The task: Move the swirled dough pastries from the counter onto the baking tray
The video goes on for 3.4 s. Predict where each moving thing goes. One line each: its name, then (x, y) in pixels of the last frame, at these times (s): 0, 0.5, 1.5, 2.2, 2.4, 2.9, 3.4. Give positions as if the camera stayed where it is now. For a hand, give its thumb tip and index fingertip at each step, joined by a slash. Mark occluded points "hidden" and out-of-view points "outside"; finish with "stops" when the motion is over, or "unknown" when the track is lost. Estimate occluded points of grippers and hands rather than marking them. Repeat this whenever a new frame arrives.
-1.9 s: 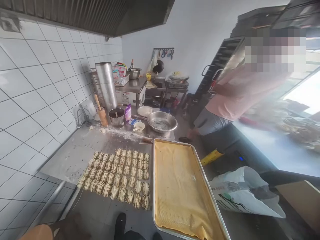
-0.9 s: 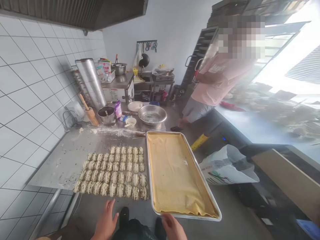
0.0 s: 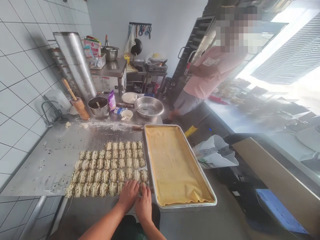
row of swirled dough pastries: (128, 189) (125, 187) (136, 190) (190, 197) (187, 197) (184, 194) (184, 194)
left hand: (136, 192)/(139, 185) (118, 193)/(123, 181) (131, 194)/(135, 184) (185, 204)/(184, 189) (183, 209)/(181, 190) (160, 191)/(158, 178) (147, 179)/(148, 173)
right hand: (142, 198)/(143, 186) (134, 197)/(137, 183) (145, 197)/(142, 185) (205, 204)/(198, 187) (207, 208)/(198, 188) (185, 193)/(180, 185) (148, 182)/(148, 175)

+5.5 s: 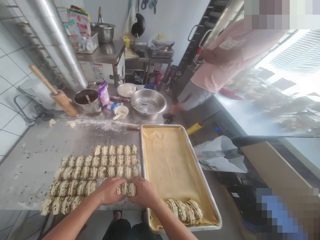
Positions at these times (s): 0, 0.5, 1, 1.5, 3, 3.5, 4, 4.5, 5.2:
row of swirled dough pastries: (126, 189) (178, 192) (176, 187) stops
row of swirled dough pastries: (119, 172) (119, 172) (119, 172) (118, 171) (133, 183) (175, 172) (171, 169) stops
row of swirled dough pastries: (118, 161) (118, 161) (118, 161) (118, 161) (118, 161) (118, 161) (118, 161) (117, 159) (117, 173)
left hand: (124, 197)/(127, 182) (179, 198)/(179, 185) (149, 187)/(150, 176) (128, 172)/(130, 167) (132, 189)/(135, 179) (173, 176)/(173, 165) (131, 167)/(134, 159) (117, 161)/(122, 154) (108, 178)/(115, 163)
right hand: (132, 200)/(134, 185) (191, 202)/(185, 184) (167, 196)/(163, 184) (133, 176)/(135, 166) unknown

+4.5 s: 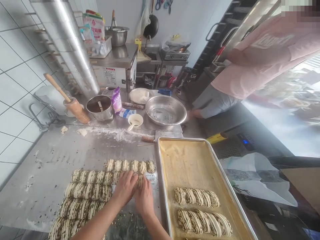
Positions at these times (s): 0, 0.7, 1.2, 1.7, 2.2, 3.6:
row of swirled dough pastries: (131, 179) (131, 198) (150, 197) (197, 183) hidden (203, 177)
row of swirled dough pastries: (134, 167) (134, 167) (134, 167) (134, 167) (134, 167) (155, 167)
left hand: (132, 184)/(138, 175) (121, 204)/(129, 185) (145, 202)/(150, 188) (194, 187)/(196, 174) (151, 176)/(152, 161) (155, 171)/(156, 164)
right hand: (142, 190)/(144, 176) (137, 209)/(137, 188) (157, 210)/(155, 190) (208, 192)/(201, 175) (164, 186)/(162, 172) (161, 175)/(160, 163)

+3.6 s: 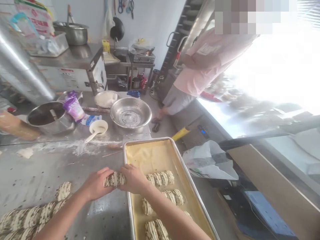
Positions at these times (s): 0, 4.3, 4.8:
row of swirled dough pastries: (114, 179) hidden (152, 167)
single swirled dough pastry: (63, 191) (142, 152) (139, 150)
left hand: (113, 185)/(116, 175) (146, 154)/(142, 150) (145, 171)/(142, 163)

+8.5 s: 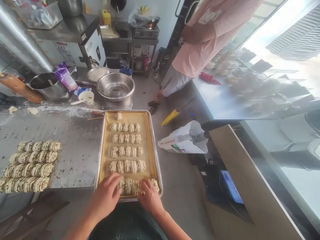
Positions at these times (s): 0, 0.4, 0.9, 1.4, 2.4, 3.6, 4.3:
right hand: (143, 192)/(139, 183) (133, 194)/(132, 179) (140, 191)/(138, 180) (148, 187)/(141, 178) (159, 185)/(154, 180) (146, 177)/(143, 168) (150, 170)/(147, 165)

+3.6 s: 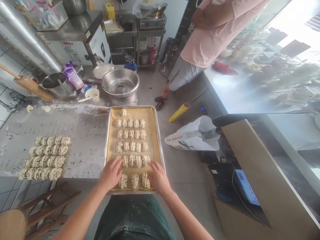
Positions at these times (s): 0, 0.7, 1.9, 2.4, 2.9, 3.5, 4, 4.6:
left hand: (120, 172)/(124, 161) (111, 167)/(115, 162) (133, 166)/(138, 158) (135, 166)/(138, 161) (124, 166)/(127, 160) (118, 150)/(122, 145) (116, 152)/(120, 142) (124, 151)/(130, 143)
right hand: (150, 172)/(148, 164) (154, 166)/(152, 161) (157, 168)/(154, 158) (152, 168)/(149, 159) (144, 168)/(140, 157) (145, 151)/(143, 143) (151, 151)/(148, 143) (144, 151)/(141, 143)

